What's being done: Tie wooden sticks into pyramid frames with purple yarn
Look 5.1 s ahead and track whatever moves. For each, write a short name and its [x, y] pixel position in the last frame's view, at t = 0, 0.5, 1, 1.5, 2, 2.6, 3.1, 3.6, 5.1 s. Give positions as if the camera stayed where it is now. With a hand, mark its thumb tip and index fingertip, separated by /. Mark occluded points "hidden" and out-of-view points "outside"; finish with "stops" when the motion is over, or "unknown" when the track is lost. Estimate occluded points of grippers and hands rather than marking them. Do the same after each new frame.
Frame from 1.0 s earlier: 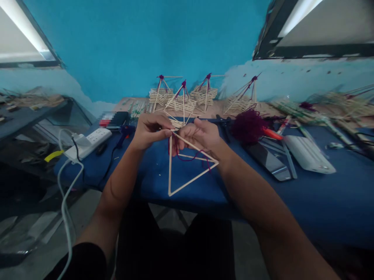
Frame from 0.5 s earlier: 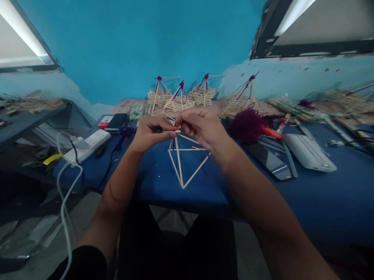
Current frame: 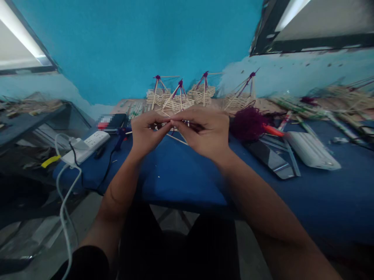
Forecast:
wooden stick pyramid frame: [178, 134] [172, 119] [171, 123] [172, 122] [173, 129] [186, 158] [190, 158] [184, 136] [168, 120]
purple yarn strand: [174, 122] [172, 118] [171, 118] [171, 106] [178, 115] [184, 155] [187, 142] [179, 121] [155, 131]
left hand: [180, 123]/[169, 124] [170, 114]/[167, 114] [169, 113]/[167, 112] [148, 102]/[145, 102] [153, 106]/[147, 106] [165, 133]/[163, 129] [182, 148]/[182, 141] [183, 126]/[177, 125] [147, 106]/[150, 104]
right hand: [170, 119]/[168, 122] [175, 120]/[174, 126] [176, 124]/[175, 129] [197, 111]/[199, 119] [221, 104]/[219, 107] [203, 101]/[184, 149] [181, 122]/[184, 125] [182, 119]/[182, 124] unknown

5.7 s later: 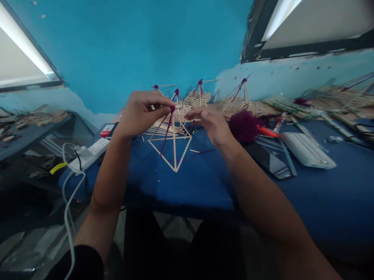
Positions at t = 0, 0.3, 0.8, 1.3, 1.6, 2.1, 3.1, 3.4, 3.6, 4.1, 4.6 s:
wooden stick pyramid frame: [172, 140] [183, 151] [185, 155] [183, 156] [183, 149] [181, 149] [184, 150] [180, 153] [180, 155] [180, 143] [170, 130]
purple yarn strand: [167, 131] [175, 140] [179, 143] [176, 139] [172, 135] [171, 135] [184, 135] [184, 132] [185, 126] [184, 123] [191, 111]
left hand: [171, 109]/[171, 107] [190, 119]/[186, 114] [191, 129]/[189, 125] [186, 127]/[185, 124] [181, 122]/[181, 118] [181, 121]/[179, 119] [179, 121]/[177, 117] [180, 122]/[178, 120] [185, 128]/[183, 124] [181, 122]/[182, 121] [163, 110]/[168, 108]
right hand: [197, 110]/[189, 118] [200, 108]/[185, 144] [188, 114]/[176, 156] [189, 116]/[179, 165] [197, 107]/[183, 146] [196, 107]/[179, 145] [200, 109]/[192, 148] [193, 110]/[190, 130] [194, 111]/[193, 117] [191, 118]/[190, 121] [223, 123]/[216, 124]

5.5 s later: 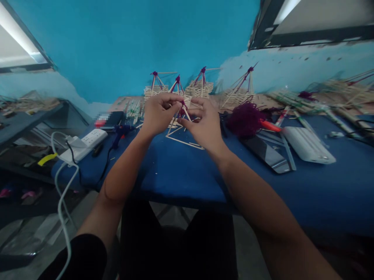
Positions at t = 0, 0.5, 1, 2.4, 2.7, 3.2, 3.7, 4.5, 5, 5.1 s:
wooden stick pyramid frame: [183, 128] [183, 130] [176, 121] [176, 165] [178, 166] [183, 134] [169, 119] [174, 124] [185, 138] [184, 142]
purple yarn strand: [182, 112] [181, 113] [181, 107] [202, 117] [209, 115] [186, 114] [165, 108] [165, 110] [177, 128] [178, 132]
left hand: [177, 105]/[182, 101] [177, 105]/[183, 103] [167, 98]/[171, 96] [194, 139]/[192, 134] [194, 138]/[198, 135] [177, 108]/[181, 105] [159, 96]/[164, 94] [162, 96]/[165, 94] [186, 110]/[182, 109] [190, 117]/[183, 114]
right hand: [174, 118]/[187, 102] [173, 126]/[181, 109] [183, 109]/[188, 121] [204, 89]/[211, 110] [221, 84]/[214, 110] [184, 117]/[188, 123] [159, 154]/[159, 148] [156, 262]/[164, 245] [201, 92]/[190, 123] [196, 99]/[189, 133]

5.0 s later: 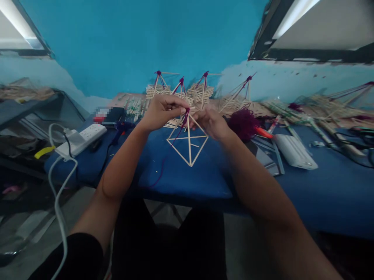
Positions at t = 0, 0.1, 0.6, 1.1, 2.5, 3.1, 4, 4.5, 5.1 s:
wooden stick pyramid frame: [188, 138] [187, 143] [188, 155] [186, 143] [187, 149] [191, 151] [177, 144] [180, 137] [183, 143]
purple yarn strand: [180, 128] [181, 132] [184, 141] [188, 130] [190, 126] [190, 125] [195, 117] [190, 124] [190, 122]
left hand: [192, 112]/[187, 111] [195, 119]/[188, 116] [199, 130]/[191, 125] [187, 113]/[181, 111] [188, 113]/[185, 111] [190, 118]/[186, 116] [188, 117]/[183, 114] [186, 110]/[186, 108] [186, 110]/[180, 108]
right hand: [207, 96]/[192, 125] [201, 102]/[190, 135] [188, 116]/[185, 152] [207, 103]/[199, 143] [191, 131]/[195, 139] [190, 130]/[191, 136] [209, 122]/[210, 140] [199, 145]/[217, 158] [200, 120]/[198, 132]

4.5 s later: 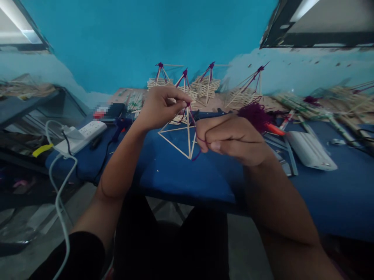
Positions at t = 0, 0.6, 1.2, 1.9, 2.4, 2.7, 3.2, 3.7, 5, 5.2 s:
wooden stick pyramid frame: [182, 133] [185, 140] [187, 146] [183, 148] [180, 139] [177, 134] [182, 130] [188, 142] [192, 145] [192, 144]
purple yarn strand: [193, 119] [193, 117] [193, 128] [196, 130] [199, 106] [196, 108] [190, 110] [190, 110] [194, 113] [194, 112]
left hand: [189, 103]/[189, 101] [188, 103]/[182, 101] [194, 115]/[190, 113] [194, 120]/[191, 114] [187, 113]/[191, 112] [181, 107]/[186, 107] [179, 99]/[184, 97] [189, 106]/[187, 103] [197, 107]/[194, 106] [197, 108]/[195, 105]
right hand: [203, 143]/[223, 158] [205, 114]/[202, 128] [192, 134]/[189, 137] [194, 133]/[191, 130] [204, 105]/[207, 102] [207, 107]/[209, 106] [192, 110]/[194, 112] [186, 117]/[191, 124] [192, 117]/[196, 126] [191, 118]/[193, 126]

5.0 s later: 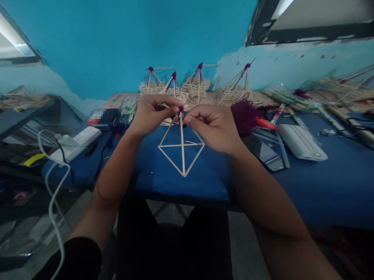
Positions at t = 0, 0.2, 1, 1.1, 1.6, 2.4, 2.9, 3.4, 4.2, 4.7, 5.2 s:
wooden stick pyramid frame: [182, 145] [182, 144] [171, 136] [172, 138] [174, 146] [174, 143] [173, 131] [168, 122] [176, 145] [173, 150] [173, 143]
purple yarn strand: [181, 114] [180, 113] [176, 115] [178, 113] [177, 125] [184, 111] [177, 109] [167, 111] [182, 134] [181, 120] [185, 116]
left hand: [183, 108]/[182, 107] [183, 109]/[182, 106] [166, 101]/[165, 99] [169, 103]/[167, 101] [176, 112]/[177, 110] [178, 117]/[180, 115] [169, 101]/[172, 99] [160, 89]/[158, 88] [178, 112]/[172, 108] [180, 122]/[179, 118] [183, 116]/[183, 115]
right hand: [179, 118]/[184, 126] [178, 119]/[182, 127] [183, 121]/[186, 133] [184, 115]/[190, 128] [185, 103]/[182, 134] [187, 110]/[188, 110] [179, 114]/[180, 121] [171, 132]/[180, 141] [202, 96]/[186, 137] [187, 107]/[185, 123] [183, 117]/[189, 115]

